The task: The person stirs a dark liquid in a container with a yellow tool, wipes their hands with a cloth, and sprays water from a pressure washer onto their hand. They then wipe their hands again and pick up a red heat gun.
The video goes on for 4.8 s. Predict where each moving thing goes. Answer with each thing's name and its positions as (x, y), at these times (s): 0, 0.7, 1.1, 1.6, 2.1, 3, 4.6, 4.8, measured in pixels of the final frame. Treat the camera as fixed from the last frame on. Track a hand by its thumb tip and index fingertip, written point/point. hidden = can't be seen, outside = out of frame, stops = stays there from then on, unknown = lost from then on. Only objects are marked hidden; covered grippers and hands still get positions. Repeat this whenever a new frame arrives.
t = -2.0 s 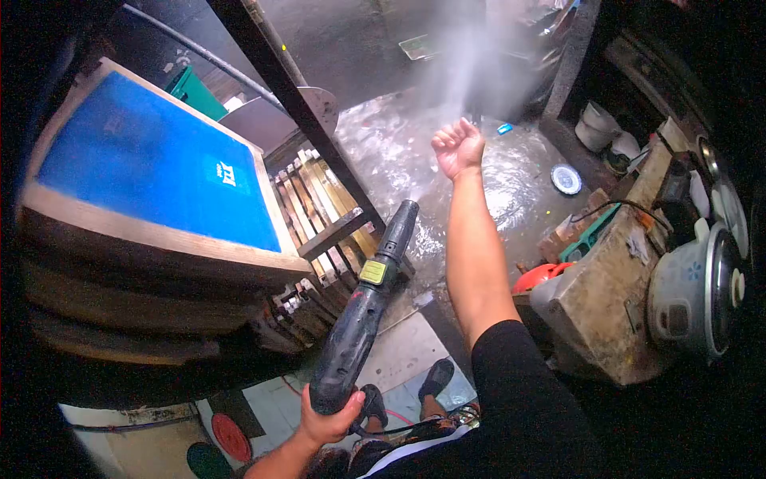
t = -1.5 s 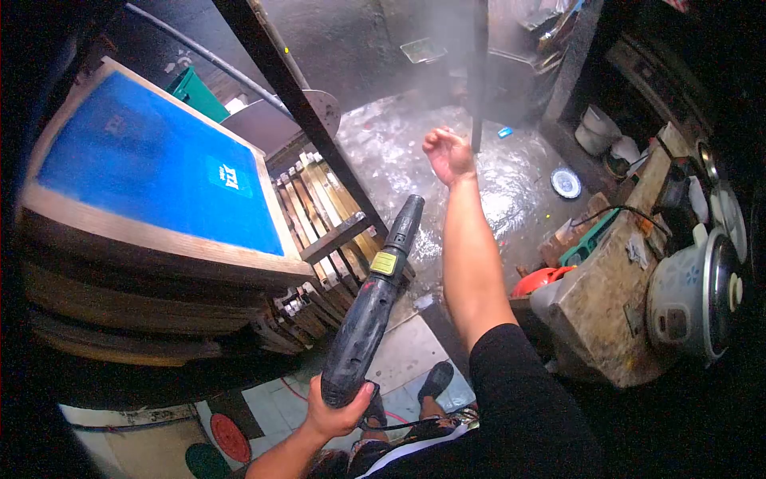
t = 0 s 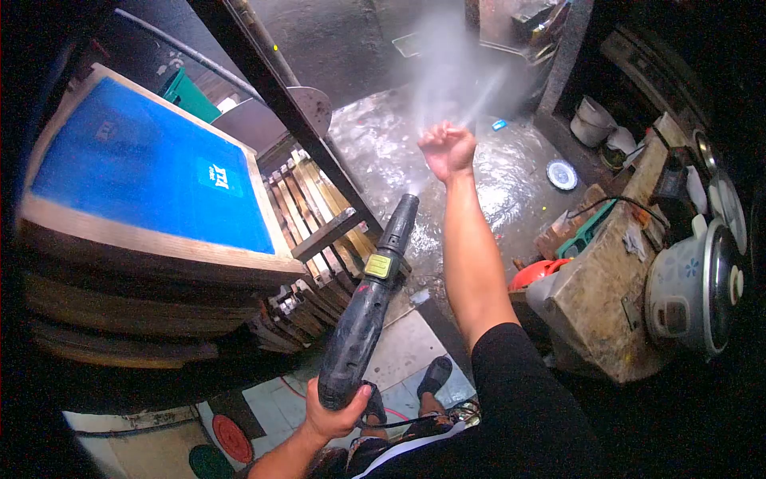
black pressure washer gun: (367, 304) (367, 308) (370, 308) (376, 275) (496, 308) outside outside outside
left hand: (367, 386)/(360, 383) (367, 390)/(360, 384) (369, 390)/(361, 383) (388, 346)/(384, 341) (471, 320)/(481, 305) (502, 341)/(513, 335) outside outside
right hand: (447, 126)/(446, 129) (449, 114)/(447, 121) (456, 115)/(458, 129) (436, 128)/(433, 118) (473, 362)/(503, 297) outside outside outside

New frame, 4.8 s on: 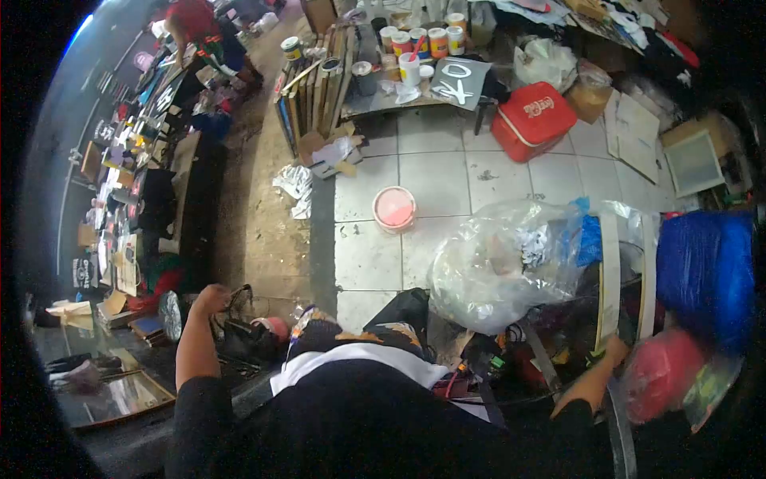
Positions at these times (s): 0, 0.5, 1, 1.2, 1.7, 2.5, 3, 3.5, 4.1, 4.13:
left hand: (227, 297)/(225, 292) (232, 226)/(231, 223) (212, 260)/(211, 261) (215, 282)/(215, 282) (193, 278)/(194, 278) (171, 232)/(173, 238) (164, 179)/(165, 183) (169, 168)/(170, 172) (180, 123)/(184, 130) (180, 120)/(183, 126)
right hand: (609, 339)/(612, 341) (617, 344)/(631, 352) (592, 279)/(597, 274) (518, 232)/(526, 231) (352, 131)/(364, 135) (292, 107)/(299, 110) (244, 117)/(245, 118) (226, 84)/(230, 83) (216, 69)/(218, 70) (217, 68)/(219, 69)

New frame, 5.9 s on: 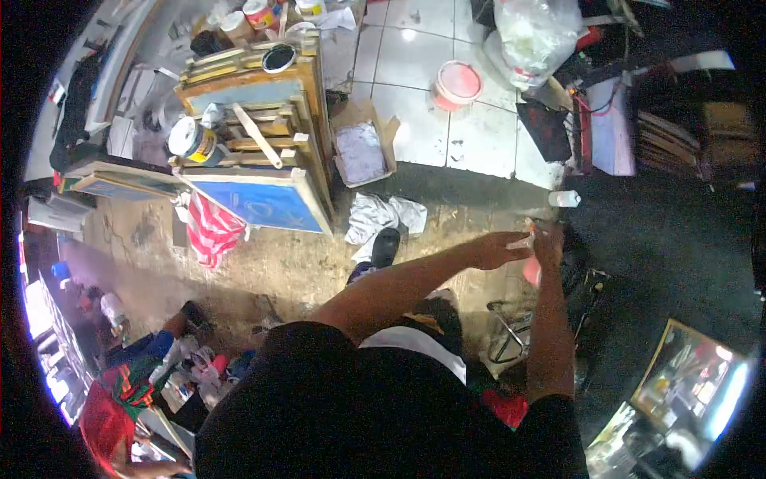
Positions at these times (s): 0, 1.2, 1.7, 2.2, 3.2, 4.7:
small white wiping cloth: hidden hidden (459, 114) (559, 419) outside outside
left hand: (527, 251)/(524, 230) (357, 146)/(351, 144) (476, 127)/(452, 109) (575, 423)/(570, 430) outside outside
right hand: (533, 236)/(542, 222) (413, 111)/(411, 109) (444, 98)/(417, 93) (557, 427)/(498, 441) outside outside

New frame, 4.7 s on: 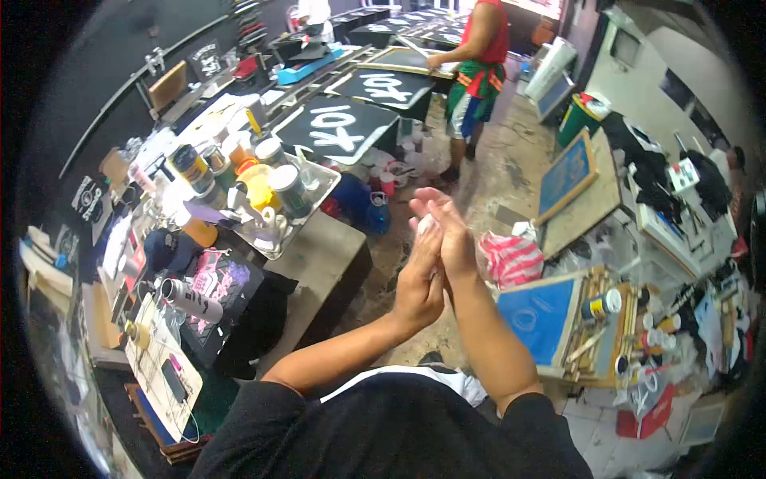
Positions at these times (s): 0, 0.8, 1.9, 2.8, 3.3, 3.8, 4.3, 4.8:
small white wiping cloth: (425, 225) (590, 148) (532, 125) (619, 172) (555, 238) (520, 253) (554, 224) (739, 249)
left hand: (437, 259)/(443, 227) (378, 118)/(386, 124) (330, 42)/(334, 42) (327, 84)/(325, 68) (374, 149)/(383, 149) (381, 182)/(387, 176) (411, 214)/(404, 214) (414, 227)/(408, 226)
right hand: (438, 196)/(428, 188) (594, 143)/(595, 141) (540, 114)/(539, 116) (623, 167)/(625, 168) (567, 232)/(562, 230) (528, 249)/(525, 247) (557, 207)/(561, 210) (747, 222)/(748, 220)

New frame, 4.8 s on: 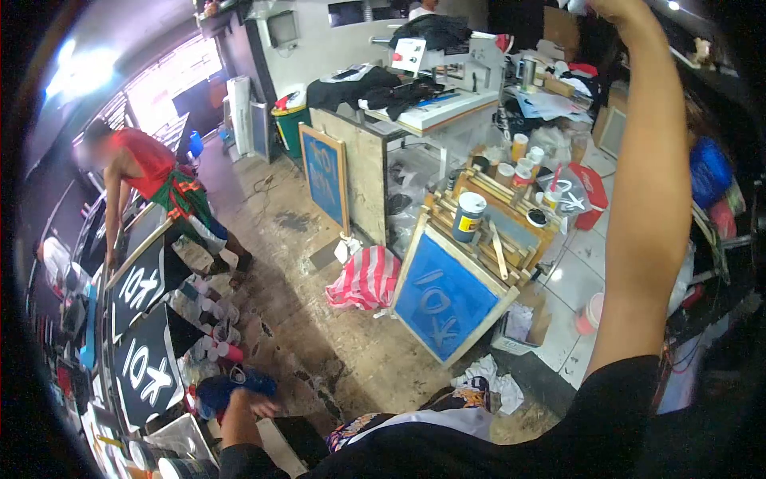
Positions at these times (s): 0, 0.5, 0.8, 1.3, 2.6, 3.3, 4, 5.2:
small white wiping cloth: (577, 6) (244, 63) (91, 212) outside (377, 119) (364, 281) (230, 244) hidden
right hand: outside (259, 43)/(252, 42) (77, 193)/(92, 198) outside (374, 86)/(370, 91) (357, 270)/(362, 270) (224, 244)/(233, 243) (280, 186)/(263, 207)

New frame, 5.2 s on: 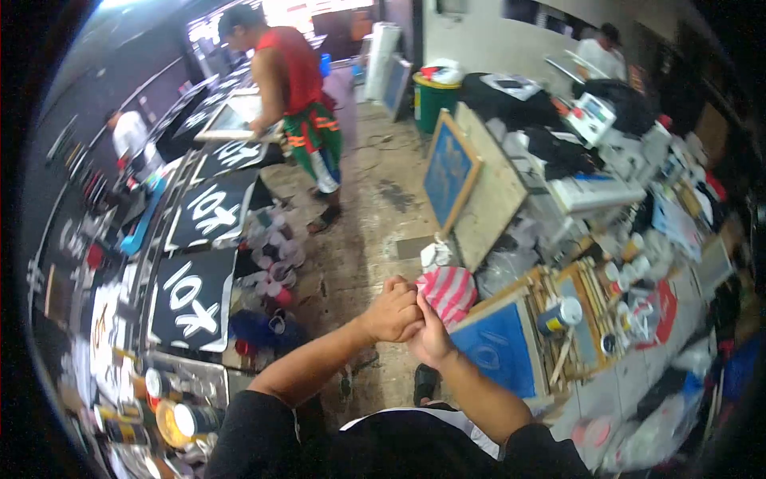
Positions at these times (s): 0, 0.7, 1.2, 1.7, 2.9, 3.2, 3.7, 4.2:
small white wiping cloth: hidden (300, 259) (246, 227) (263, 189) hidden hidden (362, 66) (386, 50)
left hand: (422, 310)/(421, 302) (298, 251)/(307, 249) (250, 225)/(261, 223) (263, 185)/(268, 182) (305, 139)/(302, 142) (303, 139)/(300, 140) (366, 63)/(368, 68) (388, 50)/(391, 54)
right hand: (429, 287)/(397, 283) (300, 241)/(300, 258) (241, 216)/(238, 207) (267, 161)/(266, 163) (414, 50)/(425, 40) (427, 43)/(440, 37) (421, 45)/(420, 55) (423, 69)/(430, 68)

